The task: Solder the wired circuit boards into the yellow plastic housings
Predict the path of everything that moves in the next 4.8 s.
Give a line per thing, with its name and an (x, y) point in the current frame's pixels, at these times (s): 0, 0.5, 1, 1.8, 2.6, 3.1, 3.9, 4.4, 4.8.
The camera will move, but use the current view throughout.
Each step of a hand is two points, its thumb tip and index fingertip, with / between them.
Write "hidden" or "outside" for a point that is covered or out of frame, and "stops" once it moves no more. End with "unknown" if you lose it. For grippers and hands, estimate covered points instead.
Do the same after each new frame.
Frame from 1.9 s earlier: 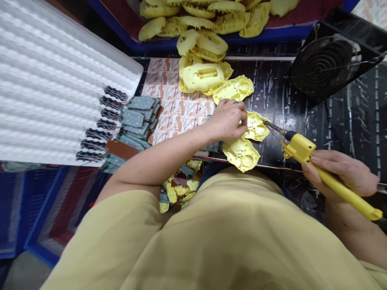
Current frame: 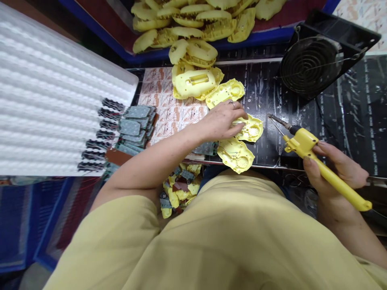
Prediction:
yellow soldering gun: (312, 156) (309, 152) (289, 143) (290, 143) (287, 142) (288, 138) (288, 131) (281, 130) (278, 130)
yellow plastic housing: (249, 128) (239, 125) (241, 126) (241, 126) (235, 122) (161, 176) hidden hidden hidden
yellow plastic housing: (236, 154) (236, 154) (236, 154) (236, 154) (230, 154) (154, 202) hidden hidden hidden
yellow plastic housing: (226, 93) (226, 93) (226, 93) (226, 93) (226, 93) (226, 93) (226, 93) (255, 145) (250, 143)
yellow plastic housing: (195, 82) (195, 82) (195, 82) (195, 82) (195, 82) (195, 82) (214, 88) (232, 124) (232, 124)
yellow plastic housing: hidden hidden hidden hidden hidden hidden hidden (227, 105) (233, 95)
wired circuit board: hidden (198, 127) hidden hidden (209, 133) (143, 191) hidden hidden hidden
wired circuit board: (206, 149) (206, 149) (206, 149) (206, 149) (197, 146) hidden hidden hidden hidden
left hand: (243, 124)/(247, 121) (234, 150)/(238, 120) (241, 134)/(238, 119) (238, 136)/(237, 115) (206, 148)/(214, 130) (143, 195)/(151, 188) (219, 105)/(219, 85) (225, 110)/(233, 101) (232, 69)/(227, 86)
right hand: (301, 155)/(315, 142) (286, 159)/(295, 145) (272, 144)/(277, 136) stops

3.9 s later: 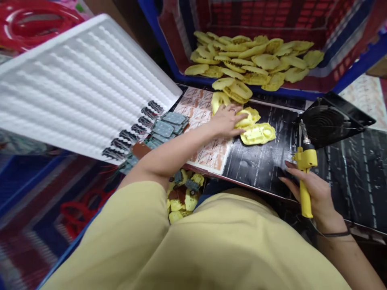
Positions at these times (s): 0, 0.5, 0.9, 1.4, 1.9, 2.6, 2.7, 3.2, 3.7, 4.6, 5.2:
yellow soldering gun: (305, 168) (298, 165) (295, 164) (295, 164) (295, 165) (299, 165) (298, 165) (298, 164) (300, 163) (291, 168) (291, 169)
yellow plastic housing: (258, 134) (273, 172) (267, 170) (268, 169) (268, 170) (269, 169) (269, 169) (268, 170) (268, 171) (263, 174) (258, 173)
yellow plastic housing: (246, 118) (257, 149) (257, 149) (257, 149) (257, 149) (257, 149) (257, 149) (257, 149) (257, 149) (257, 149) (266, 147)
yellow plastic housing: hidden (254, 133) (258, 126) (258, 127) (258, 127) (258, 127) (258, 127) (258, 127) (258, 127) (266, 128) (264, 131)
yellow plastic housing: hidden (240, 117) (240, 117) (224, 135) (227, 132) (224, 134) (226, 134) (221, 138) (248, 108) (264, 112) (262, 113)
left hand: (244, 131)/(247, 116) (253, 137)/(257, 131) (263, 108)/(253, 118) (226, 133)/(222, 121) (224, 140)/(223, 124) (225, 117)/(222, 107) (222, 141)/(226, 131) (212, 138)/(227, 137) (244, 117)/(249, 104) (272, 135)/(270, 120) (256, 155)/(267, 145)
right hand: (281, 177)/(285, 168) (274, 183)/(280, 169) (268, 179)/(277, 168) (269, 179)/(277, 167) (270, 180)/(278, 167) (271, 178)/(280, 167) (271, 178)/(280, 166) (275, 175)/(280, 167) (279, 172)/(280, 165) (269, 178)/(274, 168) (269, 185)/(275, 174)

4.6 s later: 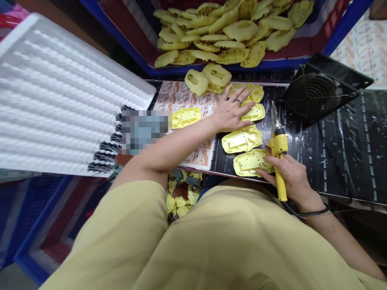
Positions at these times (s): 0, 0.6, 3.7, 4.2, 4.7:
yellow plastic housing: (252, 164) (248, 163) (245, 170) stops
yellow plastic housing: (242, 139) (251, 135) (250, 144) stops
wired circuit board: hidden hidden (158, 119) (112, 82) (240, 139)
left hand: (258, 119)/(255, 102) (244, 143)/(256, 131) (153, 119)/(153, 109) (106, 71)/(126, 85) (245, 132)/(248, 129)

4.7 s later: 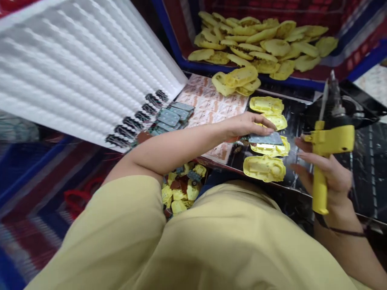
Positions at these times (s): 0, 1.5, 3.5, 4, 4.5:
yellow soldering gun: hidden (309, 168) (315, 200) (324, 201) (327, 206)
wired circuit board: (265, 139) (230, 164) (228, 164) (230, 164) hidden
left hand: (272, 133)/(275, 131) (253, 157)/(257, 159) (256, 156)/(257, 159) (255, 156)/(256, 159) (259, 156)/(259, 157)

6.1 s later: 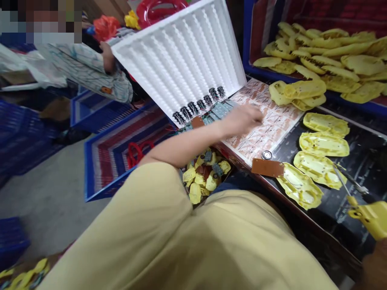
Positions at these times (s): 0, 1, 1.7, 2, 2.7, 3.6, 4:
yellow soldering gun: hidden (380, 185) (385, 192) (358, 177) outside (378, 247) outside
wired circuit board: hidden (302, 154) (331, 171) (273, 152) hidden hidden hidden
left hand: (255, 123)/(256, 127) (297, 148)/(299, 150) (373, 143)/(343, 150) (304, 157)/(307, 159) (307, 166)/(306, 170) stops

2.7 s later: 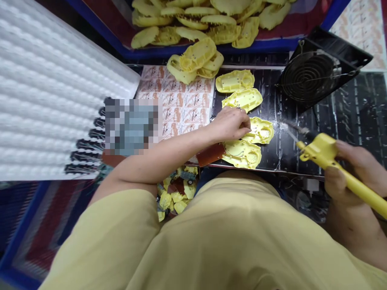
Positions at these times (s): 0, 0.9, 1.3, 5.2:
yellow soldering gun: (331, 163) (304, 165) (315, 162) (311, 126)
left hand: (243, 129)/(246, 132) (244, 130)/(247, 132) (244, 129)/(246, 133) (131, 110)/(141, 106)
right hand: (318, 166)/(342, 143) (288, 167)/(300, 172) (298, 164)/(309, 162) (304, 142)/(326, 121)

